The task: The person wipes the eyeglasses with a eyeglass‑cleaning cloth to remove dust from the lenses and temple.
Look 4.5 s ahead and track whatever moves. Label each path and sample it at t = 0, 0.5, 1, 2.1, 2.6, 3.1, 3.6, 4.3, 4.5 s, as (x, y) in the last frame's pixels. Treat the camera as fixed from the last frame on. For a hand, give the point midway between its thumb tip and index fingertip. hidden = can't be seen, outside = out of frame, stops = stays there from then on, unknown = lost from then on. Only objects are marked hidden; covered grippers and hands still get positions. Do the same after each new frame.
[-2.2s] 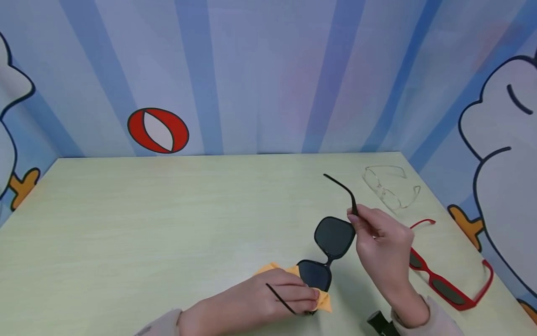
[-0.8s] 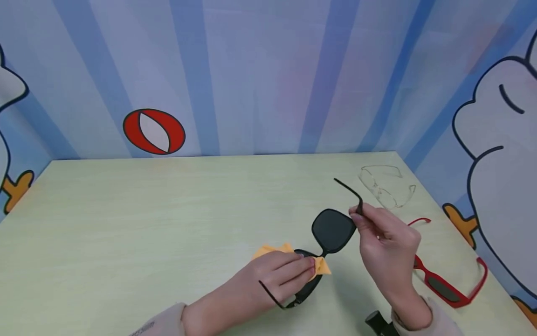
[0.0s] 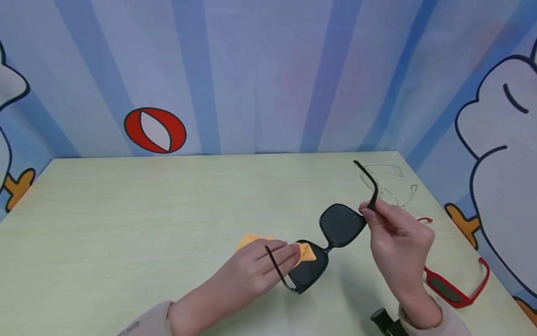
black sunglasses: (328, 247) (332, 253) (331, 260) (329, 247) (327, 241) (317, 258) (322, 258) (318, 255) (320, 259)
orange cleaning cloth: (283, 247) (282, 261) (294, 270) (293, 269) (287, 257) (288, 260) (261, 265) (268, 278) (269, 278)
left hand: (291, 251) (289, 269) (298, 276) (299, 279) (294, 262) (296, 266) (274, 234) (278, 258) (281, 260)
right hand: (356, 202) (355, 202) (346, 204) (354, 201) (356, 202) (341, 213) stops

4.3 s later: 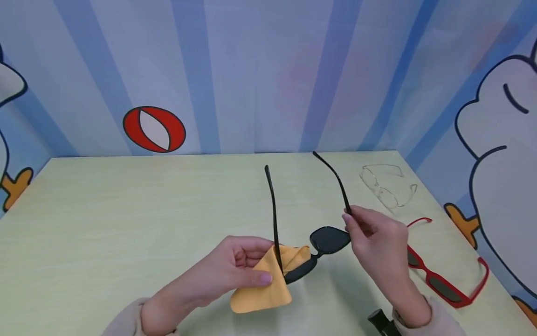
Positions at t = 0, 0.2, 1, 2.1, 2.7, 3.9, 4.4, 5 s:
black sunglasses: (318, 255) (320, 259) (324, 264) (335, 269) (310, 277) (308, 295) (310, 294) (305, 279)
orange cleaning cloth: (268, 278) (269, 278) (268, 277) (228, 222) (305, 221) (292, 217) (277, 209) (238, 183)
left hand: (278, 259) (281, 260) (277, 255) (238, 203) (305, 196) (297, 197) (279, 190) (240, 167)
right hand: (338, 210) (338, 212) (339, 213) (345, 211) (312, 214) (303, 231) (305, 233) (309, 226)

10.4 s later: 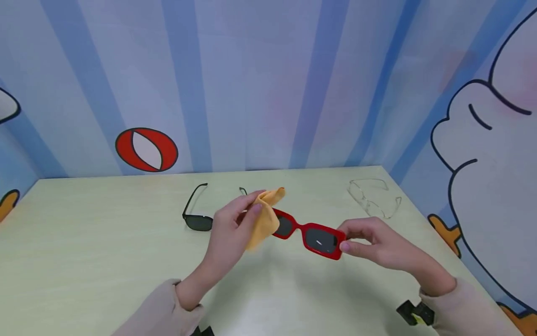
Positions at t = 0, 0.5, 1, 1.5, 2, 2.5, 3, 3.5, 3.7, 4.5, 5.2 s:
orange cleaning cloth: (264, 217) (270, 217) (264, 214) (281, 228) (291, 209) (288, 210) (301, 220) (297, 222) (289, 215) (290, 203) (305, 224)
red sunglasses: (300, 228) (277, 226) (272, 222) (272, 205) (279, 200) (276, 203) (278, 194) (284, 190) (284, 192) (276, 208) (278, 197)
left hand: (266, 199) (280, 223) (281, 221) (299, 235) (288, 218) (287, 217) (300, 226) (295, 227) (287, 221) (283, 211) (303, 227)
right hand: (331, 240) (303, 233) (298, 233) (299, 225) (301, 223) (298, 227) (301, 221) (307, 219) (307, 220) (301, 230) (304, 224)

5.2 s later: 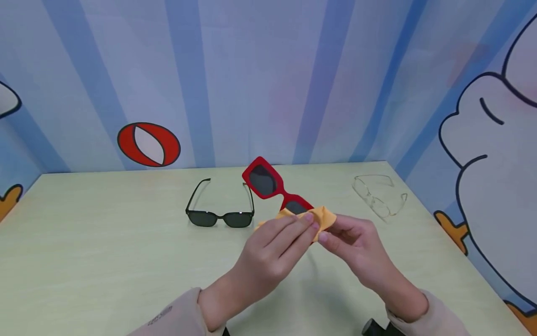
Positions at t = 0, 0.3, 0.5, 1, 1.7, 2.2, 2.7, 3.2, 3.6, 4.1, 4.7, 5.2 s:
orange cleaning cloth: (311, 221) (309, 226) (308, 223) (300, 208) (314, 197) (325, 217) (306, 221) (279, 195) (262, 189) (279, 201) (260, 187) (282, 203)
red sunglasses: (284, 194) (291, 189) (291, 189) (291, 193) (290, 194) (286, 193) (287, 198) (287, 213) (293, 212) stops
left hand: (309, 225) (306, 232) (300, 228) (291, 216) (304, 206) (318, 224) (303, 227) (271, 202) (258, 197) (274, 208) (257, 195) (275, 213)
right hand: (309, 222) (315, 219) (315, 218) (313, 221) (312, 221) (315, 220) (319, 223) (323, 231) (329, 232) (324, 233) (326, 239) (323, 232)

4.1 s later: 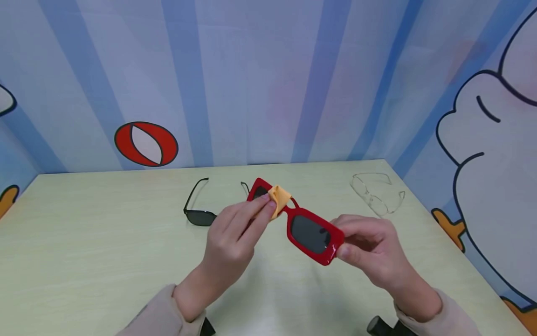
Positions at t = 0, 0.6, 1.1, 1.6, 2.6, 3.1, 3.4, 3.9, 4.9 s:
orange cleaning cloth: (278, 200) (258, 186) (280, 201) (259, 189) (293, 208) (274, 207) (260, 200) (257, 199) (272, 210)
left hand: (272, 207) (255, 194) (274, 212) (255, 197) (284, 215) (267, 214) (255, 205) (256, 203) (269, 216)
right hand: (323, 231) (324, 238) (322, 230) (322, 233) (315, 232) (324, 228) (323, 231) (319, 242) (325, 235)

